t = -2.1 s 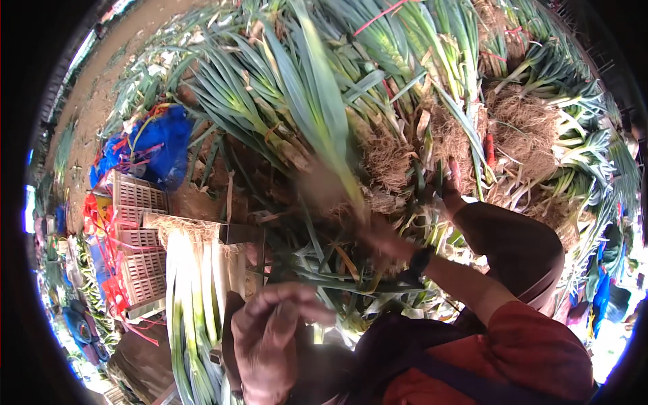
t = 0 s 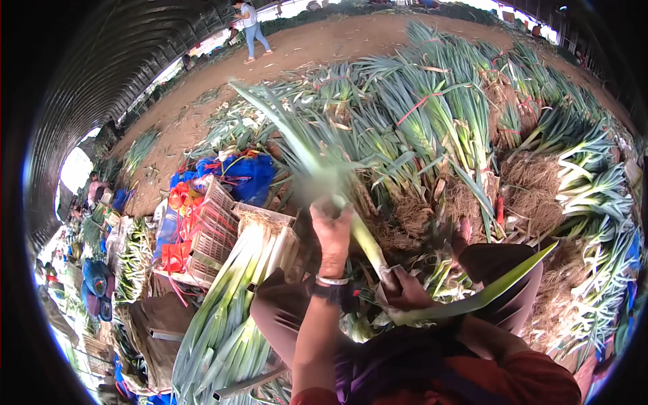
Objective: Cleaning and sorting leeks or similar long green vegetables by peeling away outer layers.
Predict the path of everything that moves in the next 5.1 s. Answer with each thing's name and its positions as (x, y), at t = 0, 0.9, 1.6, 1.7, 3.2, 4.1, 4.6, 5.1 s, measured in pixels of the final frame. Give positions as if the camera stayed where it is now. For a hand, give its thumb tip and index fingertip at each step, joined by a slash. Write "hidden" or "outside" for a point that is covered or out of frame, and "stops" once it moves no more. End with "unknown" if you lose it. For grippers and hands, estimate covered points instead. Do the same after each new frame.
thick leek with broad green leaves: (329, 190) (339, 200) (363, 171) (364, 171) (298, 239) (247, 213) (245, 211) (250, 203)
left hand: (348, 207)/(331, 197) (338, 213)/(332, 209) (425, 308)/(432, 302) (428, 307)/(434, 301) (345, 225)/(345, 225) (263, 200)/(271, 200) (264, 207)/(261, 202) (277, 204)/(277, 205)
right hand: (386, 291)/(386, 269) (386, 287)/(387, 269) (401, 283)/(398, 268) (400, 278)/(398, 264) (372, 234)/(372, 234) (364, 246)/(371, 229) (344, 272)/(351, 254) (344, 275)/(350, 268)

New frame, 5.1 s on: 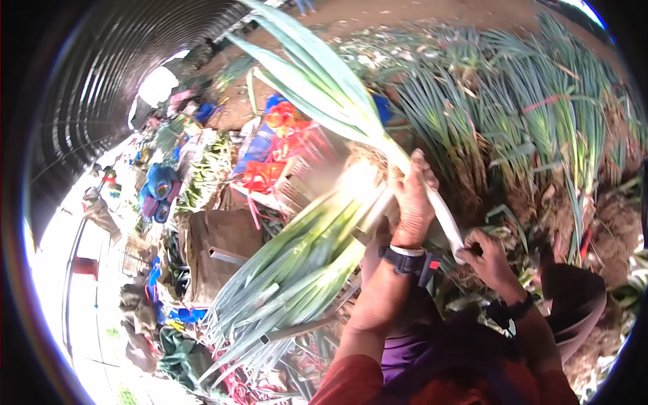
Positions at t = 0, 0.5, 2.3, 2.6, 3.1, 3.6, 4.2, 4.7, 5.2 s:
thick leek with broad green leaves: (385, 145) (379, 135) (394, 150) (497, 156) hidden hidden hidden hidden hidden
slender leek with green leaves: hidden hidden hidden hidden hidden (510, 136) (490, 131) (565, 185) (546, 210)
left hand: (417, 154)/(414, 156) (413, 159)/(391, 148) (392, 160)/(394, 152) (507, 186)/(498, 154) (523, 207)/(528, 205) (477, 172)/(479, 171) (467, 194)/(470, 197) (476, 179)/(475, 182) (511, 198)/(507, 181)
right hand: (461, 252)/(469, 247) (456, 255)/(463, 240) (477, 247)/(475, 229) (467, 272)/(467, 270) unknown

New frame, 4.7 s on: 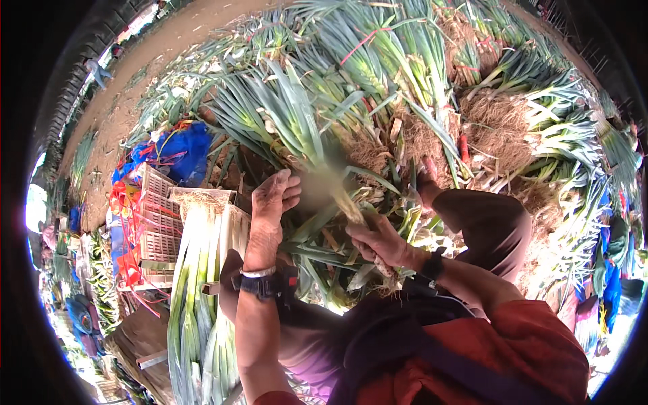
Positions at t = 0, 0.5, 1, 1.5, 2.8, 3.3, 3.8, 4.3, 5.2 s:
slender leek with green leaves: (319, 167) (237, 274) (236, 246) (181, 289) (240, 211) (231, 237) (224, 238) (220, 244) (166, 264)
left hand: (283, 173)/(289, 172) (311, 185)/(295, 169) (404, 274)/(403, 264) (205, 190)/(211, 171) (217, 181)/(223, 162) (230, 179)/(234, 162) (225, 182)/(234, 169) (214, 186)/(227, 174) (226, 184)/(239, 174)
right hand: (351, 231)/(356, 238) (359, 253)/(360, 255) (366, 220)/(365, 205) (340, 271)/(327, 254) (322, 240)/(325, 224) (305, 240)/(310, 224) (308, 229)/(301, 223) (306, 240)/(300, 232) (312, 227)/(316, 218)

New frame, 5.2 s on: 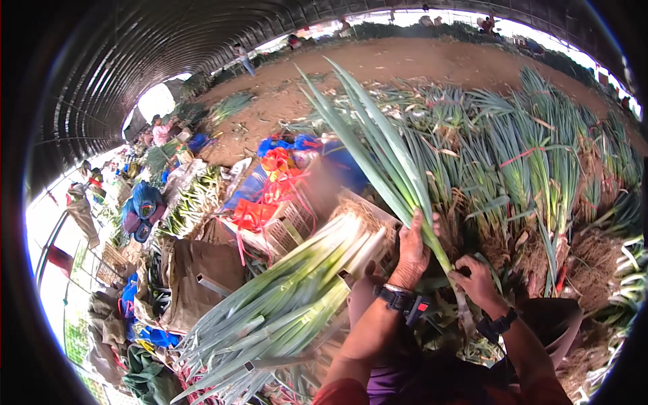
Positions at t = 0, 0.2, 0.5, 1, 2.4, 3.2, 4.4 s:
slender leek with green leaves: (422, 225) (431, 226) (416, 231) (430, 227) (506, 178) (450, 177) (456, 167)
left hand: (419, 212)/(426, 211) (425, 212)/(435, 212) (408, 205)/(418, 205) (422, 208)/(434, 212) (483, 244)/(482, 239) (467, 227)/(465, 211) (423, 201)/(437, 199)
right hand: (452, 274)/(458, 270) (453, 283)/(460, 277) (463, 329)/(463, 324) (447, 313)/(448, 308) (472, 272)/(472, 273) (456, 267)/(459, 252) (456, 261)/(456, 257)

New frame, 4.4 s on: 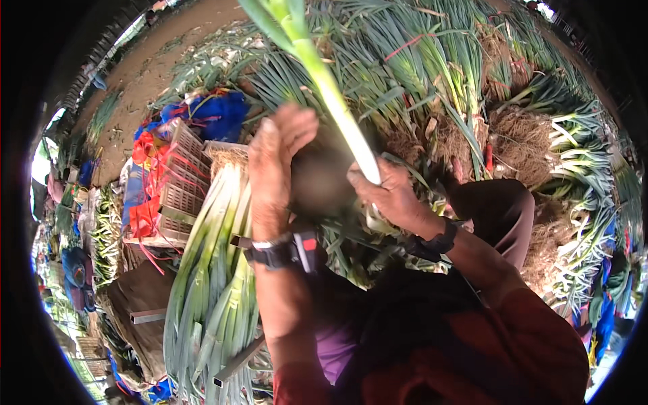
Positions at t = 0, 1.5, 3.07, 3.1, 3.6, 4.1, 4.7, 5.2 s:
slender leek with green leaves: (314, 66) (301, 117) (258, 130) (255, 137) (207, 138) (219, 136) (234, 136) (231, 138)
left hand: (272, 124)/(297, 113) (300, 128)/(295, 107) (267, 133)/(277, 133) (261, 133)/(271, 134) (213, 144)/(217, 139) (230, 147)/(212, 126) (249, 142)/(240, 133) (247, 140)/(240, 132)
right hand: (352, 180)/(351, 175) (347, 163)/(351, 168) (396, 260)/(385, 254) (405, 264)/(394, 259) (358, 191)/(353, 188) (313, 198)/(315, 173) (320, 180)/(323, 176) (340, 181)/(340, 173)

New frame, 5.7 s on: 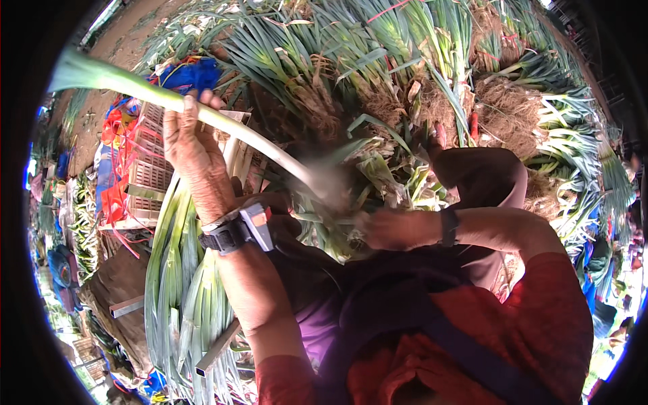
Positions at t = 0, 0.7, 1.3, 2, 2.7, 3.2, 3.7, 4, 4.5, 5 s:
slender leek with green leaves: (182, 104) (166, 116) (204, 98) (236, 80) (171, 97) (182, 110) (174, 160) (149, 208) (189, 227) (208, 207)
left hand: (185, 104)/(180, 98) (195, 102)/(177, 99) (226, 96)/(209, 103) (247, 85)/(242, 81) (176, 102)/(175, 93) (180, 115)/(192, 106) (175, 168)/(170, 131) (152, 229)/(140, 214) (206, 237)/(197, 236) (220, 251)/(209, 232)
right hand: (381, 240)/(372, 235) (305, 140)/(303, 126) (321, 151)/(318, 149) (333, 180)/(332, 174) (362, 189)/(363, 173) (304, 172)/(305, 157) (337, 170)/(337, 158) (370, 127)/(369, 107) (358, 174)/(353, 166) (340, 135)/(343, 134)

